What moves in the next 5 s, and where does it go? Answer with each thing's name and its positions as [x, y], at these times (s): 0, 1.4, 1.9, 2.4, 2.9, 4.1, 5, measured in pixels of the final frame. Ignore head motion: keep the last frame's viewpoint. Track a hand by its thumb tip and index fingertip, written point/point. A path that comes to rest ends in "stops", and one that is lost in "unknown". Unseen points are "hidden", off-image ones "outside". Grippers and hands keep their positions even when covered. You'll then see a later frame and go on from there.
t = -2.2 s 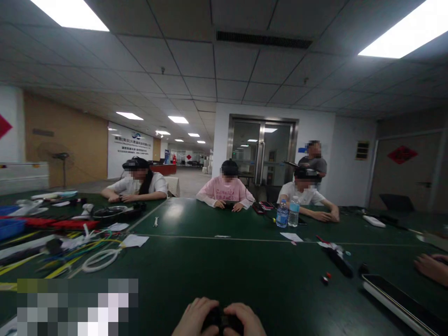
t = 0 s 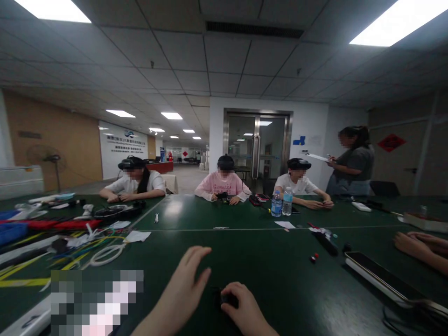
left hand: [203, 287]/[205, 267] [212, 310]/[219, 288] [212, 310]/[219, 289] [214, 309]/[219, 289] [214, 310]/[220, 290] [213, 310]/[220, 286] [214, 307]/[219, 286]
right hand: [225, 307]/[221, 298] [226, 311]/[222, 299] [226, 311]/[221, 300] [226, 312]/[221, 300] [227, 312]/[221, 300] [227, 308]/[222, 300] [244, 282]/[239, 272]

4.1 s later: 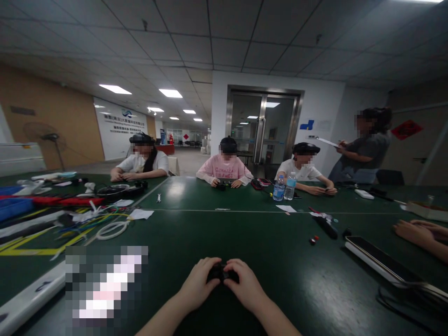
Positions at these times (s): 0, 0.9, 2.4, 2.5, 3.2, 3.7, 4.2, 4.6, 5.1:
small dark battery: hidden [244, 256] [251, 250] [251, 250] [242, 259] [228, 271] stops
left hand: [215, 282]/[221, 262] [216, 280]/[221, 262] [215, 280]/[220, 261] [215, 280]/[220, 262] [216, 280]/[221, 262] [216, 280]/[221, 262] [216, 279]/[221, 261] [215, 278]/[219, 260] [215, 280]/[217, 280]
right hand: [228, 282]/[223, 274] [245, 260]/[240, 250] [252, 255]/[248, 243] [251, 256]/[248, 244] [242, 266]/[239, 254] [227, 277]/[222, 270] [226, 279]/[221, 270] [229, 279]/[224, 264] [229, 282]/[224, 265]

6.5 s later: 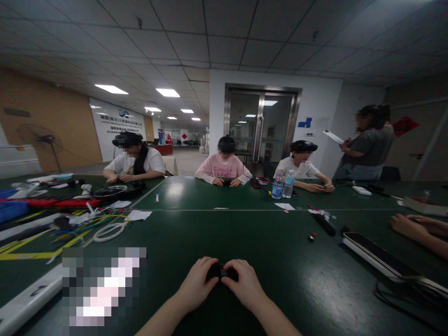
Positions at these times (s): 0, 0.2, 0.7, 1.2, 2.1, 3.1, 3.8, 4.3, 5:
small dark battery: [225, 272] [227, 268] [239, 256] [254, 248] [251, 249] hidden [225, 272] stops
right hand: [225, 280]/[223, 272] [227, 273]/[226, 269] [238, 262]/[237, 252] [253, 251]/[252, 242] [250, 252]/[249, 244] [226, 280]/[221, 274] [226, 278]/[221, 269] [226, 278]/[222, 267] [226, 278]/[223, 270]

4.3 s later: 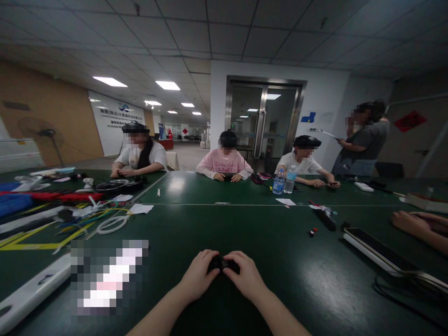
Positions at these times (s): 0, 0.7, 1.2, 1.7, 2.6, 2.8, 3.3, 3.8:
small dark battery: [225, 263] [226, 264] [226, 264] [226, 264] [243, 245] [252, 240] [264, 232] [259, 235]
right hand: [227, 270]/[223, 259] [227, 270]/[224, 263] [227, 270]/[225, 262] [227, 269]/[226, 263] [242, 248]/[241, 240] [250, 243]/[251, 235] [263, 235]/[264, 227] [258, 239]/[257, 232]

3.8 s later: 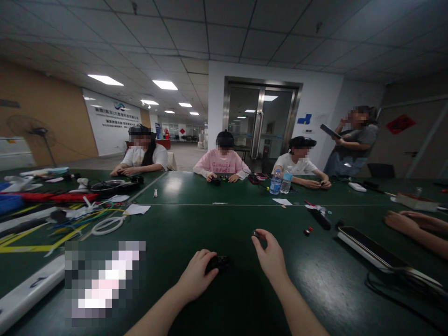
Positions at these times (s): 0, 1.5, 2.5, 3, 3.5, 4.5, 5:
small dark battery: [257, 234] [222, 266] stops
right hand: [255, 238]/[255, 232] [223, 272]/[220, 263] [223, 271]/[220, 263] stops

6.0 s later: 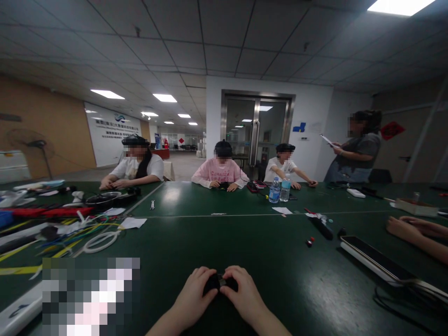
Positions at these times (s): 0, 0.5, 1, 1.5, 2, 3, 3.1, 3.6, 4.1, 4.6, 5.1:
small dark battery: [223, 282] [223, 282] [224, 282] [243, 260] [260, 247] [226, 276] [226, 279] stops
right hand: [223, 289]/[222, 282] [224, 291]/[222, 281] [224, 291]/[221, 283] [242, 266]/[240, 255] [259, 249]/[258, 243] [229, 281]/[226, 271] [225, 285]/[222, 277] [223, 289]/[219, 279] [221, 293]/[220, 277] stops

